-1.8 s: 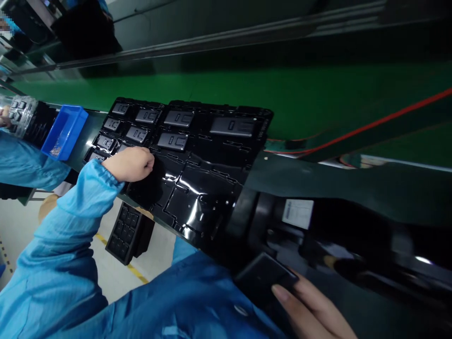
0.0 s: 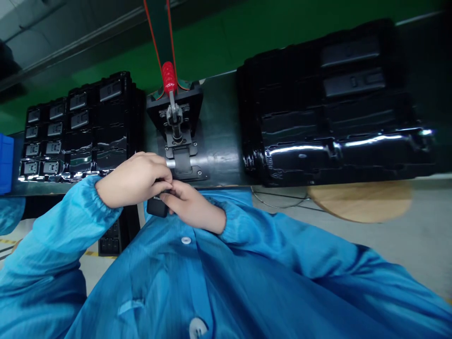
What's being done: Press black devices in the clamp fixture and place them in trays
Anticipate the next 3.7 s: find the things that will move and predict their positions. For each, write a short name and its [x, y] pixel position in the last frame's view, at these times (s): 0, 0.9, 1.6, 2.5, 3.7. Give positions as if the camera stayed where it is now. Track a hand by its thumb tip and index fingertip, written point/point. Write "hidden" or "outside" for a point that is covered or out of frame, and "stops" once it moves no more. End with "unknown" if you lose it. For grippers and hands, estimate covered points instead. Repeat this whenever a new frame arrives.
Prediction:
black rectangular device: [158, 203] [157, 205] [168, 197] [184, 168] [183, 164]
left hand: [170, 183]/[168, 185] [168, 184]/[166, 188] [162, 182]/[163, 176] [183, 184]/[180, 167] [182, 176]/[180, 159]
right hand: [159, 195]/[160, 196] [158, 196]/[160, 198] [169, 194]/[171, 196] [188, 165]/[195, 175] [186, 158]/[193, 166]

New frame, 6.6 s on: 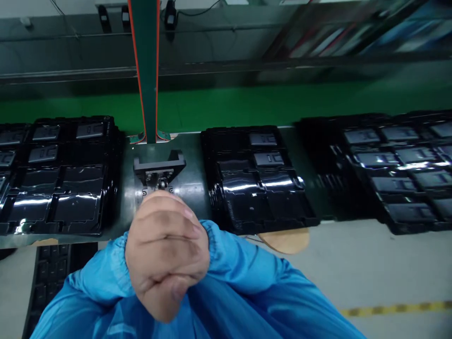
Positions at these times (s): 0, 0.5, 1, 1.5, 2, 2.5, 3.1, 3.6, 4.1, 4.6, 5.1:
black rectangular device: [157, 205] [157, 205] [157, 205] [157, 205] [157, 205] [156, 206] [169, 235] [210, 253] [260, 256] [257, 260] [272, 243]

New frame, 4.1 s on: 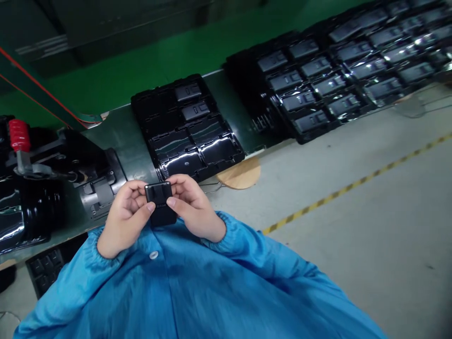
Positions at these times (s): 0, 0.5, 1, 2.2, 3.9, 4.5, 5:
black rectangular device: [161, 202] [168, 208] [173, 191] [155, 102] [156, 106] stops
left hand: [155, 202]/[147, 188] [161, 204]/[155, 193] [168, 186]/[161, 177] [130, 206]/[129, 198] outside outside outside
right hand: [166, 199]/[166, 184] [176, 200]/[173, 188] [182, 182]/[179, 172] [165, 99]/[169, 99] unknown

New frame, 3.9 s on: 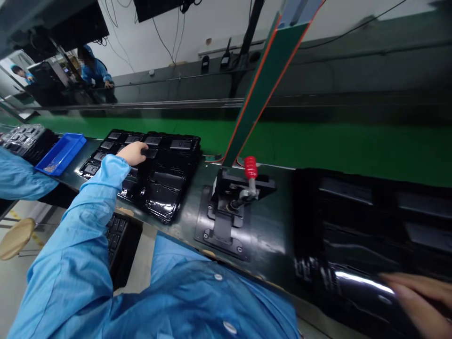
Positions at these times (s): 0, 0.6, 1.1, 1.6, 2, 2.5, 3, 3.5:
black rectangular device: [148, 153] [150, 151] [151, 165] [199, 231] [218, 237] [219, 236] [223, 230] [224, 230]
left hand: [144, 158]/[148, 149] [143, 157]/[150, 147] [147, 173]/[149, 160] [191, 239]/[196, 223] [215, 246]/[215, 229] [219, 243]/[218, 226] stops

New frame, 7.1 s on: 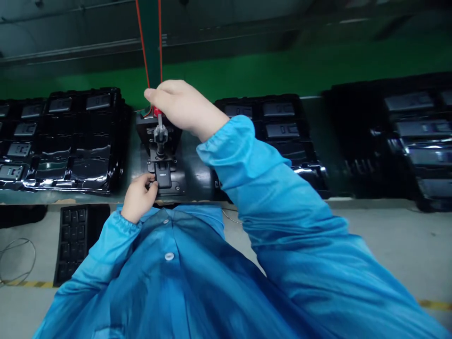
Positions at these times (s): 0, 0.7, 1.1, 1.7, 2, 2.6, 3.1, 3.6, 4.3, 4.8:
black rectangular device: [164, 175] [161, 176] [160, 196] [181, 202] [210, 201] [227, 195] [255, 138] [247, 125] [243, 129] [243, 129]
left hand: [156, 183]/[155, 177] [159, 171]/[154, 166] [157, 192]/[151, 183] [179, 196]/[173, 185] [208, 192]/[201, 182] [233, 185]/[219, 175] [218, 191]/[207, 183] [185, 226]/[188, 219] unknown
right hand: [144, 90]/[159, 105] [194, 196]/[192, 203] [175, 191]/[177, 187] [190, 192]/[192, 189] [225, 191]/[223, 189] [245, 183]/[241, 180] [275, 132]/[280, 137] [261, 124]/[266, 128] [239, 174]/[232, 181] [190, 194]/[190, 201]

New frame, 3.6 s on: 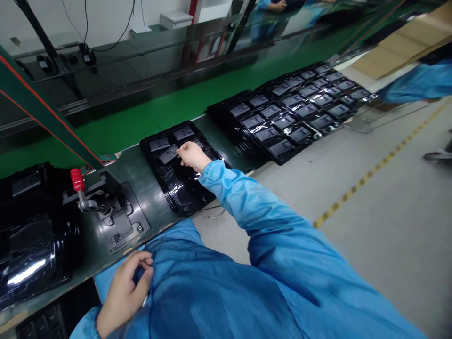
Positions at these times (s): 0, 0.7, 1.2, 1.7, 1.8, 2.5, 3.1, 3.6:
black rectangular device: [26, 184] [26, 184] [26, 184] [26, 184] [26, 184] [35, 185] [14, 179] [28, 238]
right hand: [176, 151]/[179, 153] [168, 201]/[168, 208] [150, 230]/[154, 235] [150, 224]/[155, 228] [150, 224]/[155, 228] [151, 225]/[154, 228] [152, 227]/[154, 229] [132, 248]/[128, 250]

